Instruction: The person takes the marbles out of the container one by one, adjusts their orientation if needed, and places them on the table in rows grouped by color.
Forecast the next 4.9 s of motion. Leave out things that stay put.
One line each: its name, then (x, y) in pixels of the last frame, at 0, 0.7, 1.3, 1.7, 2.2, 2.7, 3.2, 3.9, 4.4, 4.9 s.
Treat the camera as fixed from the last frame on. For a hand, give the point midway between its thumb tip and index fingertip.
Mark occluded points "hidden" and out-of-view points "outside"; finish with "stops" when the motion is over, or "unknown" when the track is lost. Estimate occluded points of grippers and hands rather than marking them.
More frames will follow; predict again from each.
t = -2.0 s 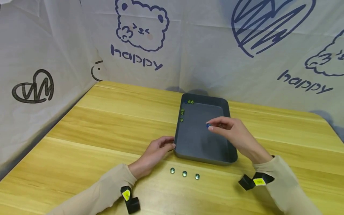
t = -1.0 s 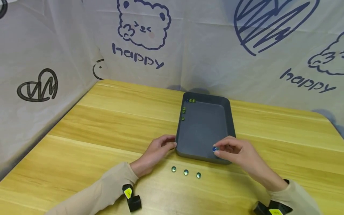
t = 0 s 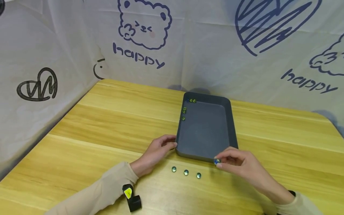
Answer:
blue glass marble: (217, 161) (213, 172) (213, 176) stops
right hand: (212, 158) (210, 169) (209, 172) (207, 174) stops

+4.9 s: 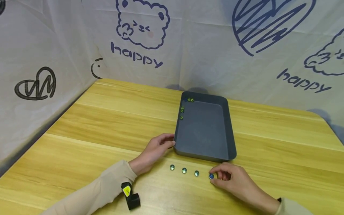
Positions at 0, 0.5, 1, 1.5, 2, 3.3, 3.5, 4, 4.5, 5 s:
right hand: (206, 173) (206, 173) (206, 172) (206, 172) (215, 169) (220, 129) (222, 125) (219, 115) (213, 108) (215, 101)

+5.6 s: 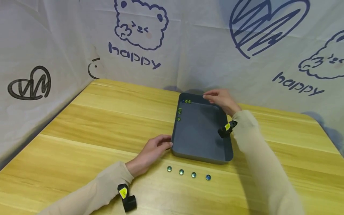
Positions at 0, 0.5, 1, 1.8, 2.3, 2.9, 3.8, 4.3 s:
blue glass marble: (183, 101) (183, 101) (183, 101) (181, 103) (181, 104) (180, 104) (186, 96) (194, 91)
right hand: (201, 97) (189, 98) (184, 99) (181, 101) (180, 103) (179, 104) (184, 97) (191, 92)

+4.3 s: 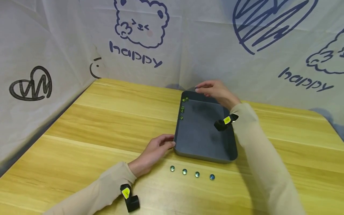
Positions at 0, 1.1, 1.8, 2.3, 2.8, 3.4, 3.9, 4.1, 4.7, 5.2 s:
blue glass marble: (197, 89) (205, 99) (208, 112) (211, 131) (211, 142) (217, 154) (224, 163) (225, 166) (229, 176) (228, 178)
right hand: (194, 91) (201, 100) (204, 112) (207, 131) (207, 141) (212, 151) (218, 160) (220, 162) (224, 173) (223, 175)

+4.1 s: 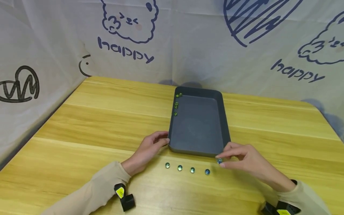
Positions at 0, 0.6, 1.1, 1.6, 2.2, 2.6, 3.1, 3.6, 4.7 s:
blue glass marble: (220, 161) (224, 171) (223, 174) stops
right hand: (215, 158) (219, 169) (218, 171) (217, 171) (218, 172) (217, 172) stops

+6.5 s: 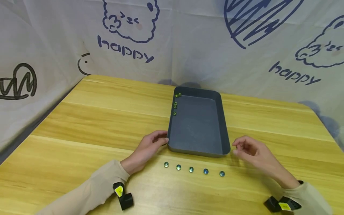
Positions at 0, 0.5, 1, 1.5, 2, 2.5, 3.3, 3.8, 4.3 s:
right hand: (229, 146) (228, 140) (223, 133) (222, 122) (212, 103) (200, 93) (179, 95) (176, 103) (173, 110)

